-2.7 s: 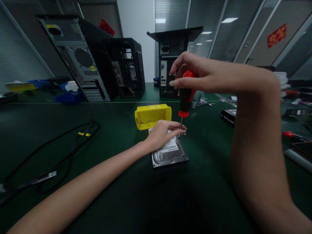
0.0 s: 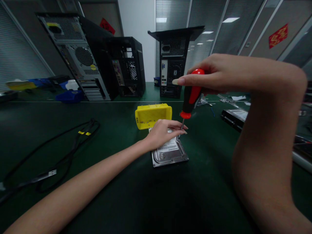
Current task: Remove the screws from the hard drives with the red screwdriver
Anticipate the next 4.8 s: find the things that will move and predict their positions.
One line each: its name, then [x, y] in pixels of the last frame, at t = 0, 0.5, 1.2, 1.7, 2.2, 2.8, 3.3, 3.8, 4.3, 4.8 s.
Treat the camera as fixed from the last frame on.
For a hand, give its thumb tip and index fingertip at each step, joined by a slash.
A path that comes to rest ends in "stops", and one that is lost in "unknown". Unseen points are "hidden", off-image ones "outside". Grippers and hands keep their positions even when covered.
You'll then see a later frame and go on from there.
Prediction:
left hand: [186, 133]/[188, 131] [186, 133]/[189, 131] [183, 131]/[185, 130] [185, 130]/[191, 128] [186, 128]/[188, 130] [188, 126]/[188, 128] [191, 129]/[185, 129] [187, 122]/[192, 120] stops
right hand: [176, 84]/[191, 93] [184, 91]/[182, 94] [182, 75]/[187, 87] [181, 86]/[177, 92] [177, 82]/[176, 83] [176, 84]/[179, 81] [174, 87]/[178, 87] [185, 92]/[175, 81] [174, 83]/[184, 85] [182, 87]/[181, 84]

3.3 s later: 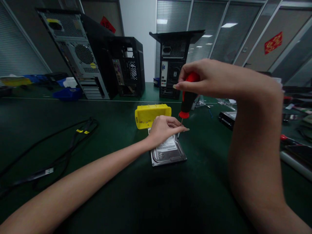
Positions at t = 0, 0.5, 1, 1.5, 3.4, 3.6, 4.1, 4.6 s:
left hand: [190, 130]/[184, 129] [186, 123]/[191, 121] [187, 121]/[190, 121] [187, 123]/[189, 120] [186, 131]/[189, 130] [186, 130]/[189, 129] [186, 130]/[188, 130] [184, 133]/[187, 132]
right hand: [175, 88]/[179, 88] [185, 94]/[176, 83] [175, 85]/[184, 87] [183, 89]/[181, 86] [180, 90]/[175, 71] [177, 85]/[177, 80] [185, 87]/[178, 81] [182, 87]/[175, 84]

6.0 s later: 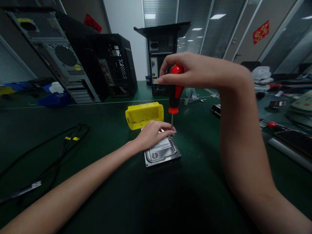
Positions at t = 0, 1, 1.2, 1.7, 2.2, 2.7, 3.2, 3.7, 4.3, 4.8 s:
right hand: [159, 82]/[161, 80] [165, 81]/[156, 77] [160, 81]/[158, 81] [167, 81]/[163, 88] [174, 77]/[166, 71] [175, 85]/[167, 77] [168, 86]/[165, 73] [166, 86]/[164, 72] [163, 87]/[163, 75] [161, 88]/[164, 80]

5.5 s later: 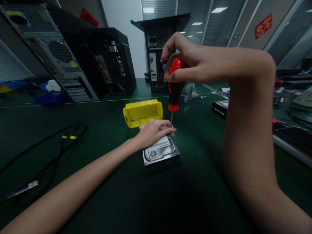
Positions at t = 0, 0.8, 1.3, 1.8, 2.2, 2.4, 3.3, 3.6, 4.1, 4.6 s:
red and black screwdriver: [175, 98] [167, 97] [168, 96] [172, 96] [172, 97] [174, 97] [174, 97] [171, 96] [167, 97] [193, 88]
left hand: [176, 130]/[172, 133] [175, 128]/[175, 130] [174, 127]/[176, 129] [175, 127]/[177, 129] [175, 127]/[177, 130] [176, 128]/[177, 130] [169, 126]/[173, 124] [139, 129]/[143, 123] [135, 134]/[135, 131] [144, 150]/[136, 124]
right hand: [168, 78]/[160, 59] [153, 75]/[160, 76] [157, 75]/[154, 75] [162, 73]/[166, 78] [158, 67]/[173, 80] [169, 67]/[171, 80] [155, 73]/[176, 75] [155, 72]/[172, 79] [155, 80]/[168, 85] [207, 85]/[203, 89]

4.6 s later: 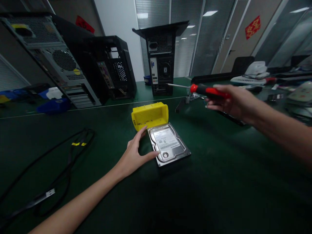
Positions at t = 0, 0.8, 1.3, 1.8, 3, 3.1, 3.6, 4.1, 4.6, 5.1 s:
red and black screwdriver: [201, 90] [213, 124] [181, 119] stops
silver hard drive: [167, 143] [167, 143] [167, 143] [163, 147] [103, 137] stops
silver hard drive: [240, 107] [240, 107] [240, 107] [240, 107] [240, 107] [240, 107] [233, 104] [233, 104] [185, 147] [176, 153]
left hand: [157, 151]/[146, 127] [162, 170]/[147, 126] [164, 170]/[148, 127] [164, 175]/[151, 135] [94, 153]/[88, 145] [94, 157]/[82, 144] [138, 161]/[138, 152] [135, 162]/[136, 153] [162, 178]/[147, 146] [161, 142]/[148, 130]
right hand: [214, 86]/[209, 90] [212, 135]/[207, 126] [194, 165]/[185, 136] [177, 171]/[171, 138] [103, 155]/[120, 132] [112, 159]/[121, 137] [222, 109]/[234, 98] [226, 107]/[244, 97] [182, 168]/[185, 129] [170, 175]/[178, 132]

